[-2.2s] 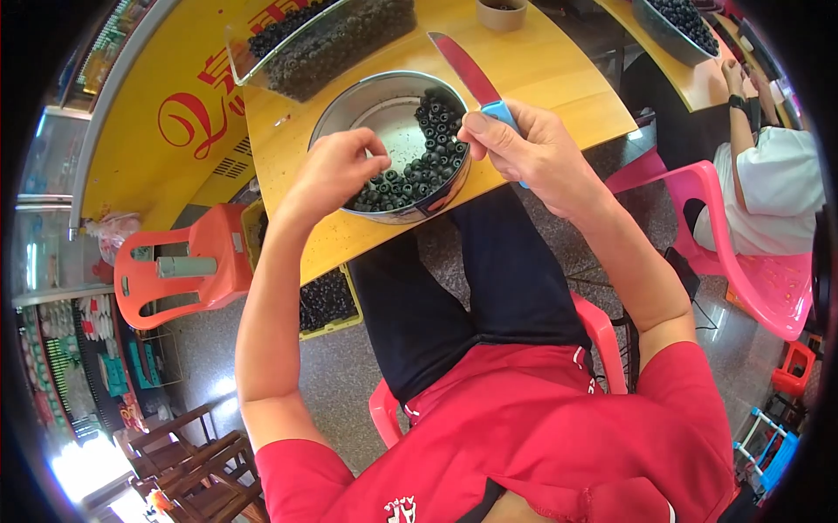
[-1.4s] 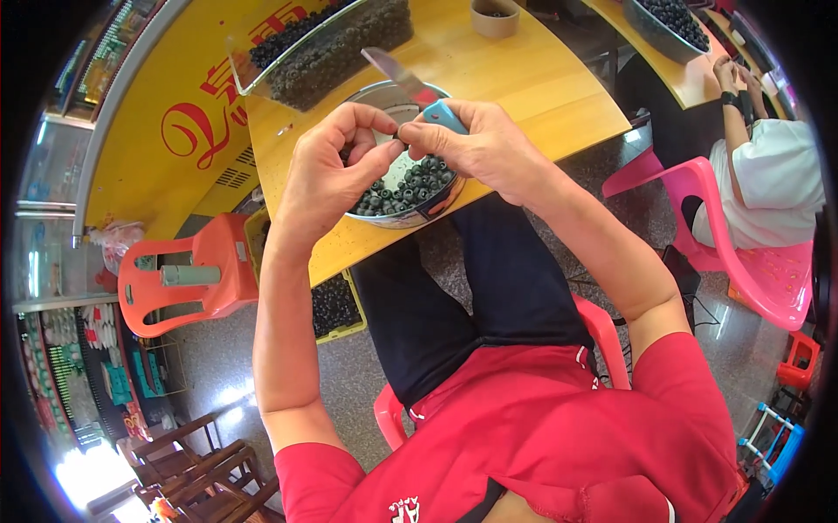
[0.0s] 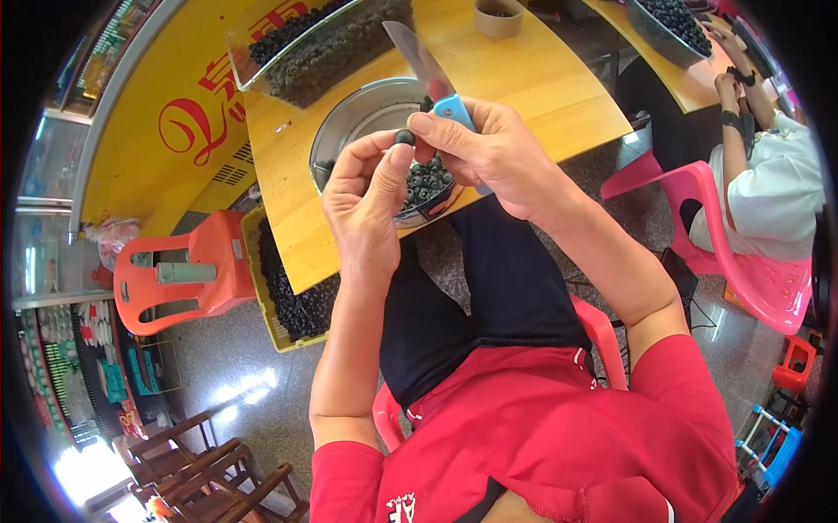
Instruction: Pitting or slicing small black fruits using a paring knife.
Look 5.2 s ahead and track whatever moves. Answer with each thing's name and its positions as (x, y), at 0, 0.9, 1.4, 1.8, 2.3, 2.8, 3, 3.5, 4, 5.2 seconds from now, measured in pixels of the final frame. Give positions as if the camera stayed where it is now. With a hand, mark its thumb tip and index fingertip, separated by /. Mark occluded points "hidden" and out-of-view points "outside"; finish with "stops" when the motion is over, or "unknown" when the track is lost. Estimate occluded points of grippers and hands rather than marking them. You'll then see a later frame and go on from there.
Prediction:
paring knife with blue handle: (441, 94) (411, 147) (437, 131) (423, 113) (482, 97) (487, 105) (455, 118) (442, 104) (447, 96) (416, 150)
small black fruit: (405, 139) (393, 145) (378, 171) (398, 165) hidden hidden hidden hidden hidden hidden
small black fruit: hidden hidden hidden hidden hidden hidden (390, 126) (401, 146) (417, 141) (398, 164)
left hand: (403, 152)/(397, 137) (386, 156)/(392, 146) (374, 185)/(370, 166) (393, 180)/(383, 157) (340, 128)/(347, 138) (384, 161)/(368, 161) (386, 127)/(385, 127) (382, 155)/(386, 138) (411, 153)/(409, 133) (392, 169)/(390, 155)
right hand: (421, 117)/(423, 146) (446, 151)/(442, 137) (454, 144)/(457, 134) (412, 152)/(417, 173) (465, 121)/(457, 140) (474, 124)/(463, 143) (443, 131)/(428, 153) (417, 129)/(416, 153) (426, 129)/(422, 135) (453, 164)/(446, 147)

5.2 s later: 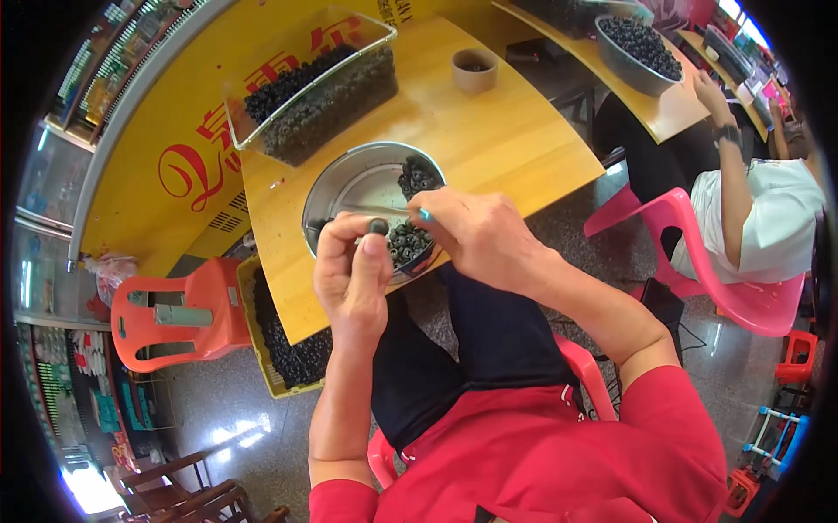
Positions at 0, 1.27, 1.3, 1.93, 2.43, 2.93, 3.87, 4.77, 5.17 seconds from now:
paring knife with blue handle: (395, 212) (488, 130) (493, 130) (500, 129) (502, 133) (481, 138) (426, 153) (392, 167) (378, 209)
small black fruit: hidden hidden hidden hidden hidden hidden (396, 185) (375, 211) (364, 211)
left hand: (373, 233)/(372, 219) (256, 348)/(265, 344) (260, 347)/(270, 343) (306, 244)/(310, 229) (331, 223)/(338, 213) (353, 205)/(358, 197) (397, 198)/(390, 183) (376, 221)/(377, 207) (364, 223)/(362, 215)
right hand: (430, 223)/(423, 207) (478, 141)/(475, 149) (481, 141)/(478, 148) (487, 141)/(481, 148) (488, 145)/(482, 151) unknown

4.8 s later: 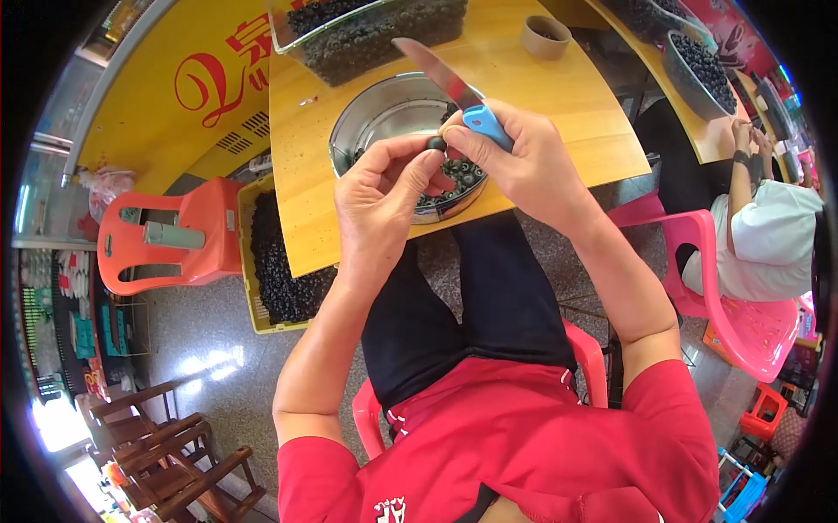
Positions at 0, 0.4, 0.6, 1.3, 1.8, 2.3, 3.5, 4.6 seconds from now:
paring knife with blue handle: (467, 102) (439, 143) (437, 144) (464, 105) (526, 101) (526, 111) (503, 93) (483, 138)
left hand: (435, 155)/(436, 141) (426, 153)/(421, 145) (429, 155)/(424, 145) (415, 160)/(415, 140) (389, 121)/(394, 127) (413, 165)/(410, 148) (450, 144)/(438, 132) (444, 134)/(441, 127)
right hand: (455, 135)/(455, 136) (465, 159)/(469, 146) (465, 160)/(468, 146) (444, 139)/(439, 153) (510, 120)/(498, 137) (509, 131)/(500, 144) (474, 116)/(462, 124) (485, 148)/(491, 133)

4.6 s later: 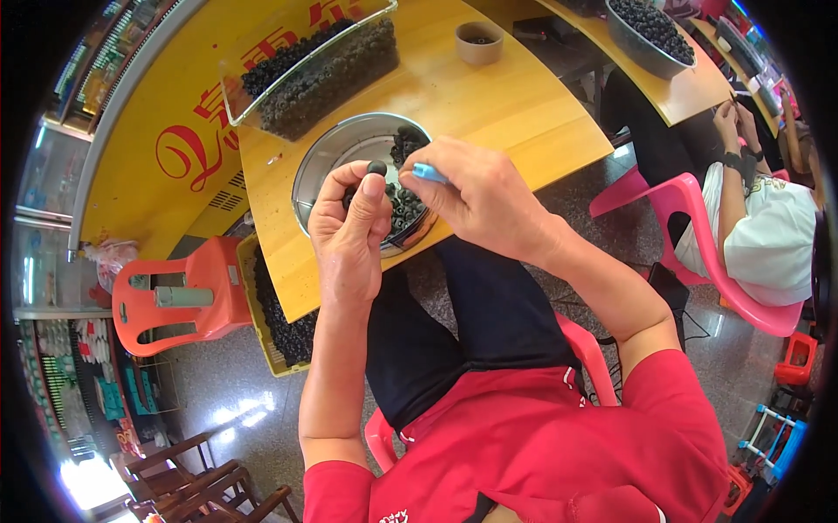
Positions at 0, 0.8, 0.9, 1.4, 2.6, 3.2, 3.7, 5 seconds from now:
paring knife with blue handle: (411, 171) (401, 176) (426, 146) (388, 149) (506, 124) (497, 127) (497, 128) (499, 106)
small black fruit: (376, 169) (366, 205) (359, 200) (363, 205) hidden hidden hidden hidden
left hand: (372, 178)/(373, 170) (367, 207)/(363, 192) (358, 218)/(351, 205) (364, 219)/(355, 204) (261, 251)/(258, 247) (330, 200)/(329, 201) (364, 186)/(364, 177) (382, 180)/(365, 179)
right hand: (414, 181)/(419, 164) (426, 180)/(429, 168) (419, 175)/(427, 161) (376, 188)/(382, 202) (494, 135)/(489, 146) (487, 140)/(483, 149) (485, 140)/(481, 149) (475, 135)/(472, 140)

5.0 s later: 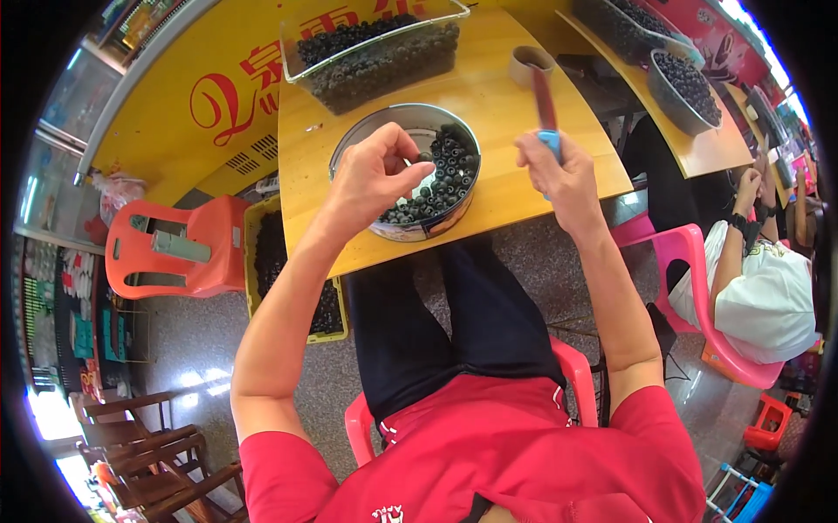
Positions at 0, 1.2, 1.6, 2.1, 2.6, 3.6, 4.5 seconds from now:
paring knife with blue handle: (547, 126) (473, 123) (443, 168) (453, 156) (452, 137) (508, 143) (464, 133)
small black fruit: hidden (439, 165) (427, 166) (421, 187) (424, 185) hidden hidden
left hand: (427, 166)/(410, 162) (434, 174)/(434, 166) (423, 174)/(423, 171) (413, 192)/(416, 179) (420, 197)/(416, 180) (360, 174)/(356, 173) (423, 191)/(414, 169)
right hand: (522, 145)/(516, 150) (452, 155)/(446, 160) (457, 179)/(461, 164) (468, 168)/(472, 158) (435, 164)/(434, 184) (494, 160)/(486, 174) (438, 166)/(434, 172)

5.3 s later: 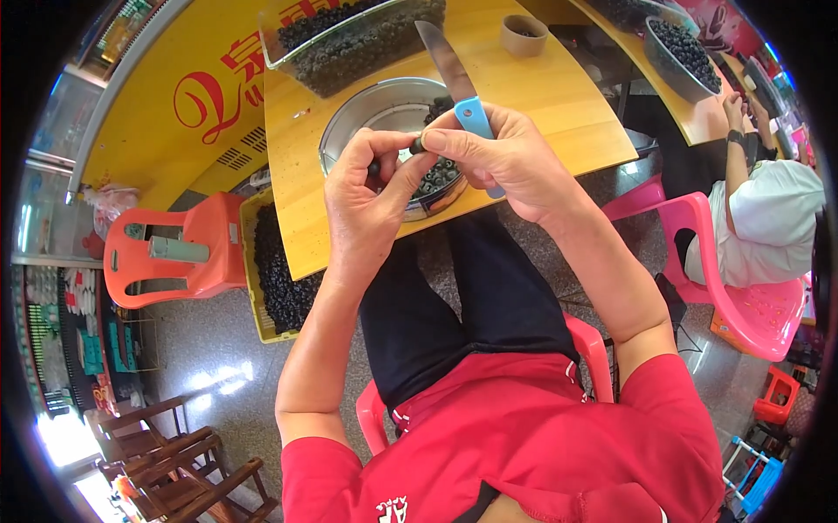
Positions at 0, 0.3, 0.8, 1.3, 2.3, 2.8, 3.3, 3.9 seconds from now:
paring knife with blue handle: (465, 98) (468, 103) (434, 149) (435, 145) (502, 108) (529, 95) (530, 84) (477, 84)
small black fruit: (419, 145) (424, 154) (421, 143) (403, 154) hidden hidden hidden hidden
left hand: (428, 158)/(416, 145) (425, 167)/(418, 153) (419, 155)/(416, 143) (405, 168)/(402, 156) (308, 125)/(332, 133) (420, 169)/(405, 163) (423, 161)/(409, 156) (421, 131)/(419, 114)
right hand: (434, 132)/(431, 140) (438, 138)/(435, 147) (460, 157)/(455, 138) (465, 157)/(458, 141) (597, 8)/(582, 28) (517, 107)/(516, 116) (517, 99)/(514, 107) (443, 112)/(437, 117)

